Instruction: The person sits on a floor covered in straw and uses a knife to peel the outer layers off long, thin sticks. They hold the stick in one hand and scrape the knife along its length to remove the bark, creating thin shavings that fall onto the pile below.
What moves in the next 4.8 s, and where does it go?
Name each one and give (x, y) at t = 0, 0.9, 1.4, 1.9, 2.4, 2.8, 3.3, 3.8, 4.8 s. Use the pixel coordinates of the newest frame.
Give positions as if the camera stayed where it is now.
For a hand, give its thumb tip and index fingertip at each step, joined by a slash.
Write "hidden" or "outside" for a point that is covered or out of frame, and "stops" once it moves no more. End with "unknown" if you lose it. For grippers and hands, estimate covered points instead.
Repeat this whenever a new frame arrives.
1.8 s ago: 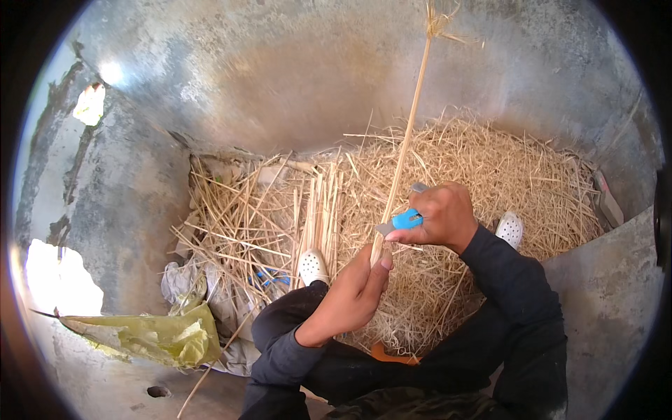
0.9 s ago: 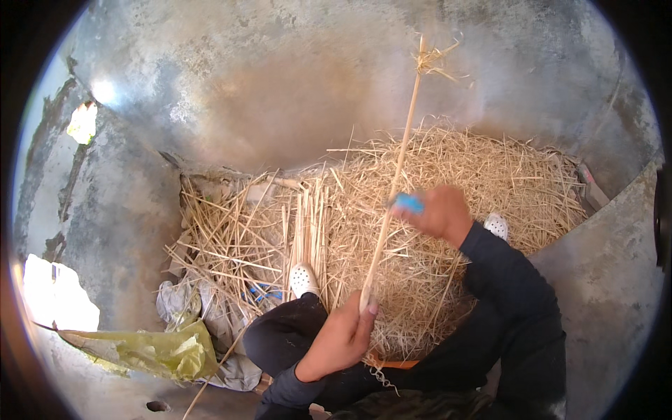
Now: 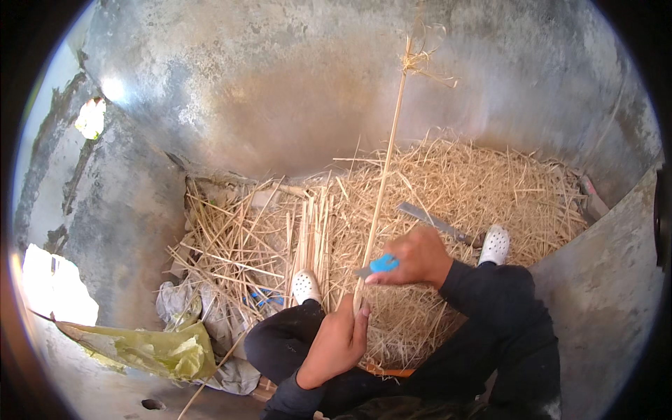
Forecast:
long bamboo strip with frayed tip: (383, 184) (387, 187) (389, 189) (389, 194) (388, 193) (397, 195) (397, 202) (405, 213) (399, 208)
blue utility knife: (384, 265) (381, 272) (403, 219) (403, 210) (398, 238) (397, 245) (404, 219) (437, 173) (432, 194)
left hand: (367, 311)/(361, 311) (363, 314)/(354, 313) (368, 313)/(360, 311) (363, 326)/(355, 326) (358, 329)/(352, 328) (358, 335)/(350, 332) (354, 342)/(347, 337) (351, 355)/(344, 350) (335, 352)/(332, 339)
right hand: (374, 271)/(399, 245) (369, 290)/(403, 270) (383, 249)/(417, 239) (386, 235)/(414, 221) (382, 253)/(416, 244) (384, 254)/(411, 239) (395, 220)/(423, 221) (418, 180)/(442, 192) (415, 204)/(442, 209)

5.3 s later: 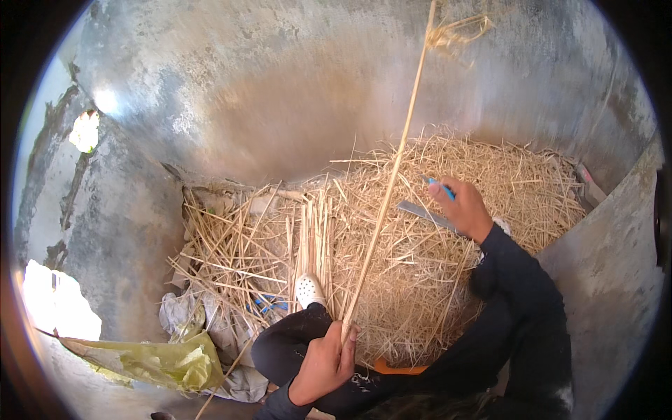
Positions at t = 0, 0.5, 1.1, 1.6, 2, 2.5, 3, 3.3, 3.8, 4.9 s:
long bamboo strip with frayed tip: (393, 178) (407, 187) (401, 202) (397, 187) (403, 208) (423, 221) (422, 181) (400, 168) (402, 187) (391, 185)
blue utility knife: (445, 190) (411, 232) (410, 221) (416, 192) (424, 185) (439, 172) (442, 170) (413, 224) (418, 201) (409, 202)
left hand: (356, 336)/(354, 333) (363, 339)/(354, 344) (353, 350)/(346, 355) (352, 344)/(343, 347) (359, 359)/(358, 357) (388, 342)/(391, 360) (401, 268)/(405, 289) (390, 254)/(388, 272) (398, 261)/(391, 271) (398, 281)/(382, 283)
right hand: (427, 197)/(445, 209) (402, 224)/(424, 215) (406, 214)/(436, 213) (403, 205)/(436, 197) (421, 183)/(445, 187) (426, 166)/(433, 189) (423, 169)/(429, 183) (398, 240)/(432, 223) (401, 223)/(431, 214) (393, 226)/(426, 215)

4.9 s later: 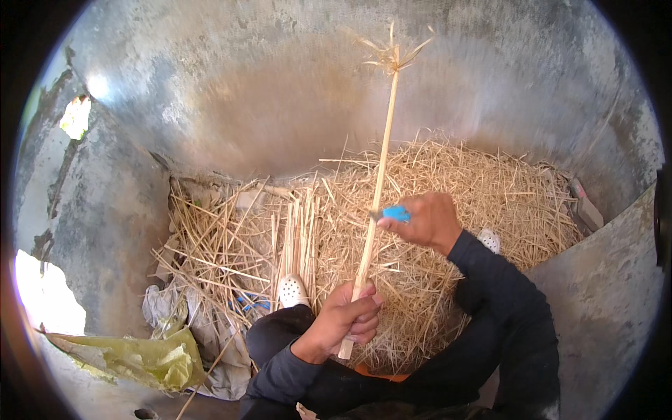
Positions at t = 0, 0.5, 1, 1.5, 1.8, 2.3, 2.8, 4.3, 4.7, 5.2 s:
long bamboo strip with frayed tip: (378, 197) (389, 205) (379, 204) (371, 205) (376, 208) (371, 193) (372, 191) (369, 195) (374, 185) (376, 187)
blue utility knife: (396, 214) (402, 225) (384, 262) (382, 255) (383, 253) (380, 254) (393, 227) (368, 266) (389, 222) (381, 235)
left hand: (380, 299)/(364, 301) (380, 317)/(364, 315) (381, 313)/(365, 312) (376, 312)/(360, 312) (379, 314)/(364, 314) (377, 310)/(363, 312) (373, 308)/(360, 310) (366, 307)/(356, 302) stops
right hand: (378, 239)/(413, 228) (385, 247)/(406, 230) (375, 258)/(403, 239) (370, 269)/(397, 253) (371, 260)/(400, 244) (368, 272)/(401, 247) (375, 252)/(405, 239) (362, 271)/(393, 251) (368, 253)/(402, 240) (369, 247)/(404, 231)

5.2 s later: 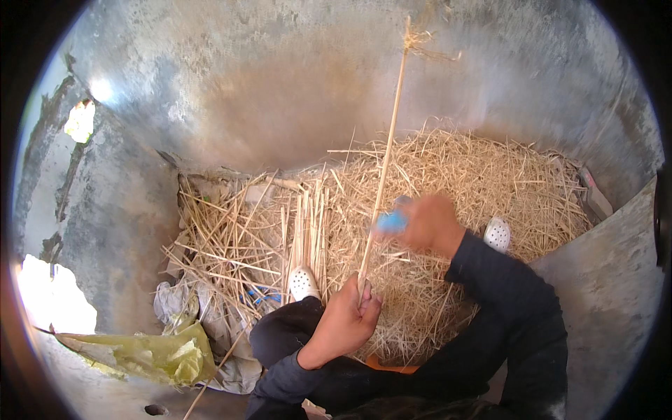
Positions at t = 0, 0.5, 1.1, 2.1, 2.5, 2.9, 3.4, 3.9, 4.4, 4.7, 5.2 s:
long bamboo strip with frayed tip: (385, 173) (385, 181) (396, 185) (410, 220) (374, 212) (371, 197) (381, 197) (381, 199) (384, 201) (383, 196) (391, 192)
blue utility knife: (392, 222) (387, 244) (398, 235) (436, 147) (397, 248) (391, 265) (387, 272) (392, 264) (394, 263) (393, 264) (409, 210)
left hand: (379, 297)/(367, 291) (382, 306)/(365, 307) (384, 321)/(366, 319) (390, 365)/(372, 363) (356, 318)/(360, 335) (359, 299)/(362, 322) (367, 303)/(367, 324) (361, 292)/(359, 313) (368, 298)/(363, 318) (368, 297)/(367, 321) (373, 298)/(372, 322)
right hand: (379, 234)/(414, 218) (377, 248)/(409, 228) (388, 238)/(419, 221) (418, 155)/(449, 171) (385, 264)/(418, 246) (378, 279)/(411, 254) (377, 266)/(414, 248) (383, 279)/(412, 253) (383, 270)/(415, 250) (382, 268)/(413, 246) (385, 244)/(418, 231)

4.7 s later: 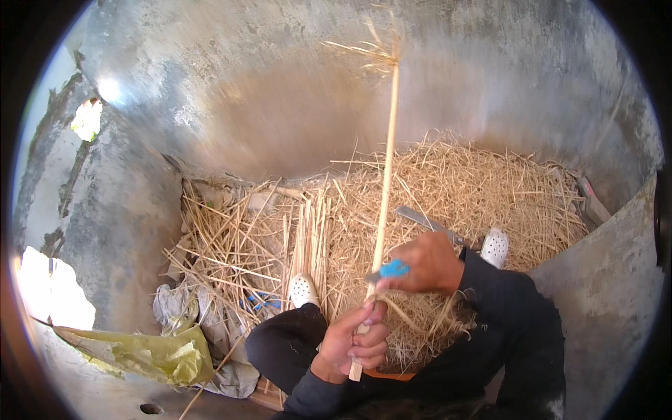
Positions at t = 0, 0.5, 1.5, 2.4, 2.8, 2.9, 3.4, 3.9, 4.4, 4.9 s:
long bamboo strip with frayed tip: (385, 205) (393, 202) (386, 203) (380, 206) (392, 209) (389, 211) (382, 216) (378, 216) (388, 219) (407, 229)
blue utility knife: (394, 270) (410, 219) (394, 264) (395, 249) (413, 218) (409, 228) (393, 252) (387, 252) (405, 238) (433, 179)
left hand: (369, 300)/(367, 322) (373, 302)/(372, 324) (374, 304)/(373, 323) (377, 308)/(372, 324) (384, 315)/(376, 329) (382, 317)/(375, 330) (375, 320)/(370, 336) (371, 334)/(366, 350) (376, 332)/(373, 344) (381, 339)/(379, 351)
right hand: (382, 273)/(413, 254) (386, 251)/(418, 239) (383, 257)/(418, 243) (381, 255)/(416, 240) (392, 240)/(421, 234) (388, 247)/(419, 239) (376, 269)/(407, 252) (381, 247)/(408, 241) (385, 261)/(415, 254) (385, 246)/(416, 237)

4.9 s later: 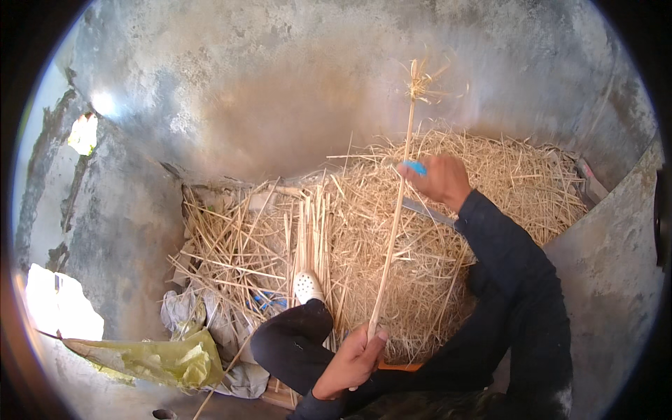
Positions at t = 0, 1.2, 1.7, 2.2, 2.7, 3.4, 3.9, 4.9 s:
long bamboo strip with frayed tip: (396, 220) (376, 206) (395, 212) (408, 239) (307, 187) (279, 147) (207, 133) (211, 132)
blue utility knife: (416, 168) (400, 186) (420, 169) (457, 171) (441, 232) (424, 308) stops
left hand: (379, 332)/(378, 343) (371, 337)/(358, 342) (373, 356)/(364, 348) (387, 352)/(373, 359) (352, 260)/(357, 276) (312, 224)/(338, 232) (294, 200)/(308, 194) (217, 142)/(236, 144)
right hand: (376, 239)/(406, 228) (385, 193)/(415, 201) (407, 168)/(429, 175) (436, 162)/(457, 183) (430, 233)/(445, 239) (459, 234)/(465, 231) (472, 232)/(474, 231) (458, 229)/(464, 219)

